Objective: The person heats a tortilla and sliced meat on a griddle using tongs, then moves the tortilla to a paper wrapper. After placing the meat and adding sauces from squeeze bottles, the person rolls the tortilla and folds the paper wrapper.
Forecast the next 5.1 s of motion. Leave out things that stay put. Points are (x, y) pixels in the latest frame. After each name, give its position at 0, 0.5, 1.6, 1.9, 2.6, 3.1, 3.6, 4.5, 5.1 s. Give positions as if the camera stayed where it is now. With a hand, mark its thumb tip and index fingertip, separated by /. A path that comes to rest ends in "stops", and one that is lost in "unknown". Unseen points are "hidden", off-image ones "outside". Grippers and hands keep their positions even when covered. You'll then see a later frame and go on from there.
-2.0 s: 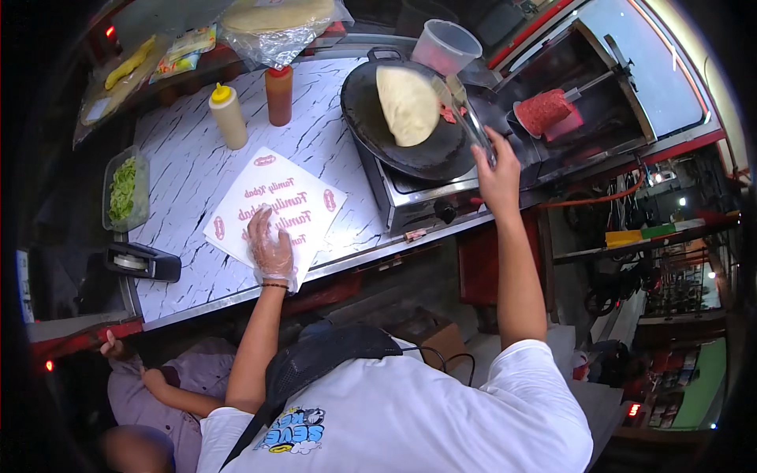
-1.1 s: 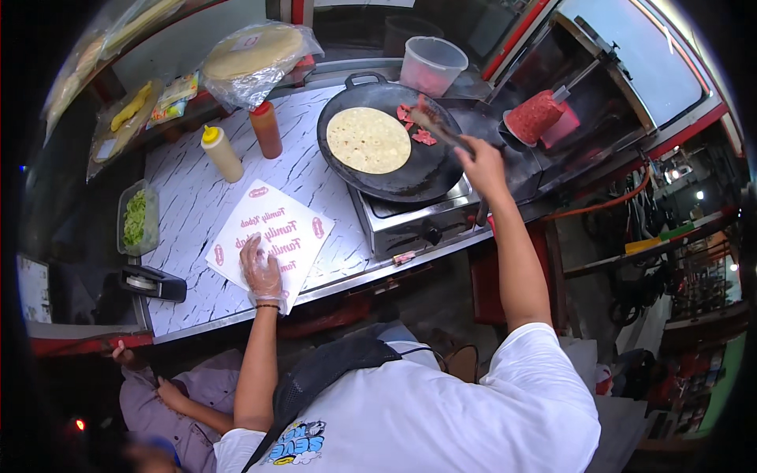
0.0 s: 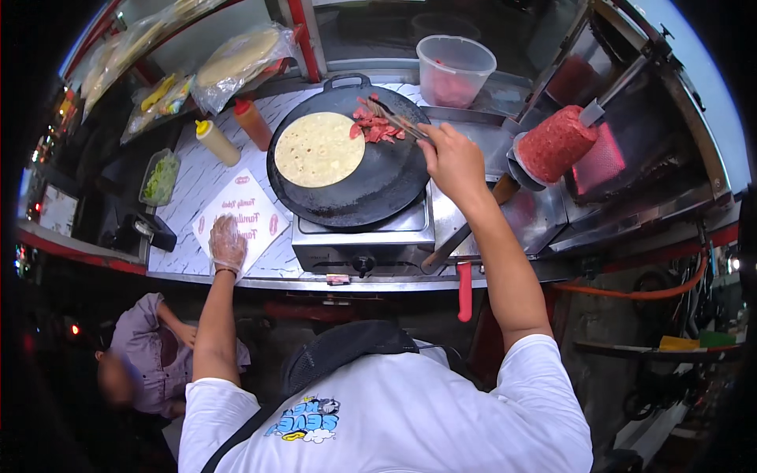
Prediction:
metal tongs: (400, 122) (402, 130) (396, 133) (405, 112) (486, 162) (533, 184) (542, 200) (563, 208) (457, 194)
right hand: (422, 144)/(424, 133) (423, 153)/(425, 136) (429, 147)/(430, 132) (420, 129)/(421, 115) (496, 198)/(504, 178) (531, 221)/(542, 206) (541, 237)/(549, 223) (552, 242)/(562, 230) (473, 239)/(480, 210)

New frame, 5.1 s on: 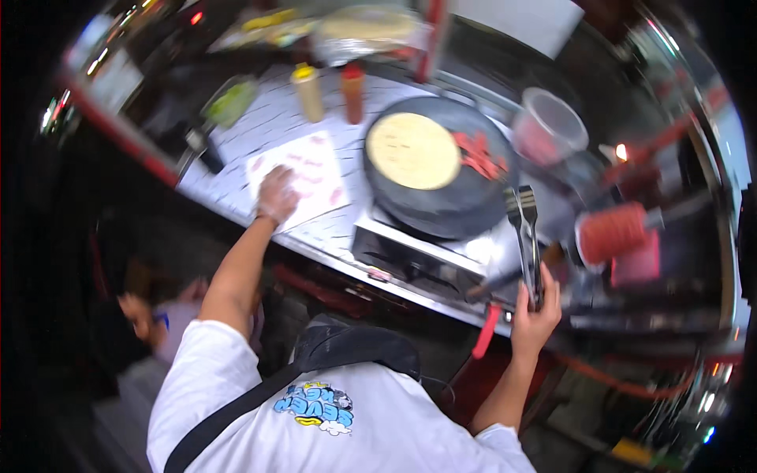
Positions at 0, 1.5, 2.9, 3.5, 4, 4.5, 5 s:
metal tongs: (528, 242) (359, 200) (498, 187) (485, 153) (501, 198) (528, 161) (565, 132)
left hand: (295, 190)/(293, 175) (311, 158)/(310, 140) (291, 179)/(295, 159) (290, 182)/(291, 160) (291, 182)/(292, 160) (288, 181)/(290, 159) (285, 183)/(285, 159)
right hand: (524, 286)/(541, 264) (345, 230)/(353, 232) (511, 215)/(518, 197) (504, 180)/(509, 163) (522, 227)/(526, 207) (546, 188)/(552, 170) (577, 131)/(580, 125)

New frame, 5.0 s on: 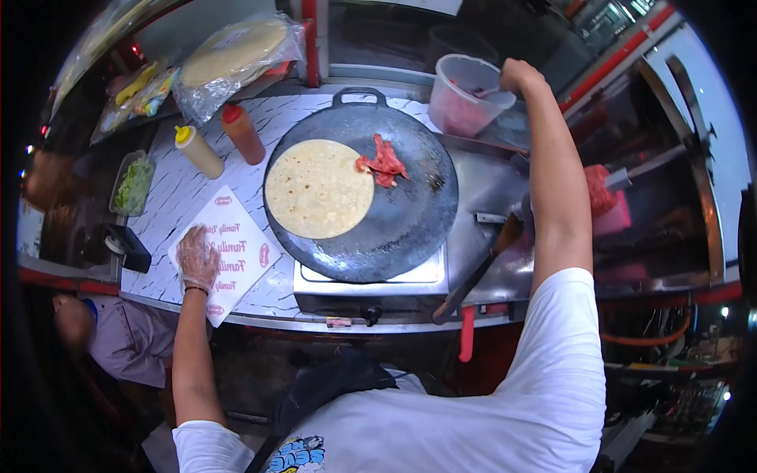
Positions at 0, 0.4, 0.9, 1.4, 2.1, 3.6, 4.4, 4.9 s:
metal tongs: (487, 91) (489, 86) (510, 76) (475, 147) (525, 83) (504, 135) (501, 131) hidden
right hand: (502, 87)/(503, 79) (510, 80)/(507, 75) (544, 90)/(540, 77) (512, 168)/(510, 152) (538, 106)/(541, 95) (523, 121)/(521, 122) (518, 125)/(518, 127) (526, 126)/(525, 129)

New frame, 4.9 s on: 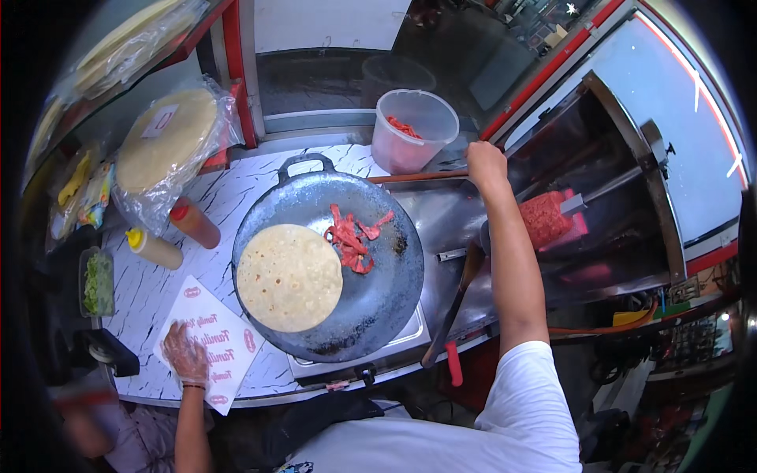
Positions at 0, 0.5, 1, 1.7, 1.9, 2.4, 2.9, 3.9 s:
metal tongs: hidden hidden hidden hidden hidden (452, 159) (434, 169) (459, 142)
right hand: (472, 154)/(472, 157) (469, 162)/(468, 164) (463, 162)/(464, 165) (458, 174)/(444, 168) (459, 170)/(447, 168) (471, 164)/(460, 154) (450, 168)/(437, 164) (467, 146)/(467, 129)

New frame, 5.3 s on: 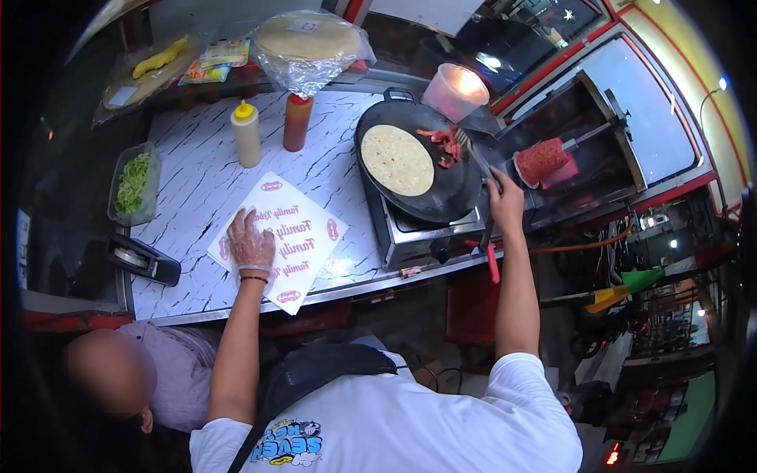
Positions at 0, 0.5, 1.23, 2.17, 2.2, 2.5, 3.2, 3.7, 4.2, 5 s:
metal tongs: (478, 160) (470, 158) (464, 147) (456, 86) (456, 85) (467, 73) (465, 140) (471, 163) (480, 214) (456, 178)
round tortilla: (397, 160) (397, 160) (397, 160) (397, 160) (397, 160) (397, 160) (397, 160) (397, 160) (397, 160) (395, 183)
left hand: (265, 234)/(252, 212) (249, 237)/(238, 215) (227, 238)/(219, 218) (233, 246)/(220, 226) (234, 246)/(221, 226) (238, 246)/(222, 226) (248, 236)/(237, 215) (262, 233)/(251, 212) (264, 234)/(252, 212) (252, 235)/(240, 214)
right hand: (485, 182)/(488, 170) (483, 175)/(484, 163) (473, 167)/(472, 155) (465, 87)/(465, 83) (464, 87)/(464, 83) (476, 82)/(474, 77) (476, 160)/(479, 152) (476, 182)/(481, 175) (506, 234)/(505, 213) (477, 200)/(476, 183)

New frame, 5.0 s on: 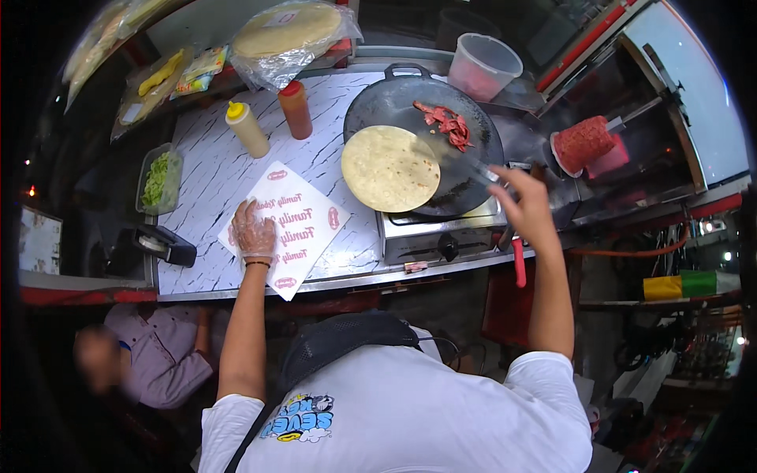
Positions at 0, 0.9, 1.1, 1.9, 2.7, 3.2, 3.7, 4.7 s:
metal tongs: (464, 162) (474, 120) (467, 127) (482, 160) (460, 160) (545, 299) (499, 300) (511, 292)
round tortilla: (390, 169) (388, 149) stops
pile of red meat slices: (446, 123) (431, 117) (433, 120) (449, 116) stops
right hand: (490, 189)/(489, 168) (487, 146)/(490, 131) (488, 148)/(489, 133) (496, 185)/(504, 170) (474, 181)/(480, 170) (563, 316)/(565, 300) (512, 317)/(518, 305) (530, 308)/(534, 291)

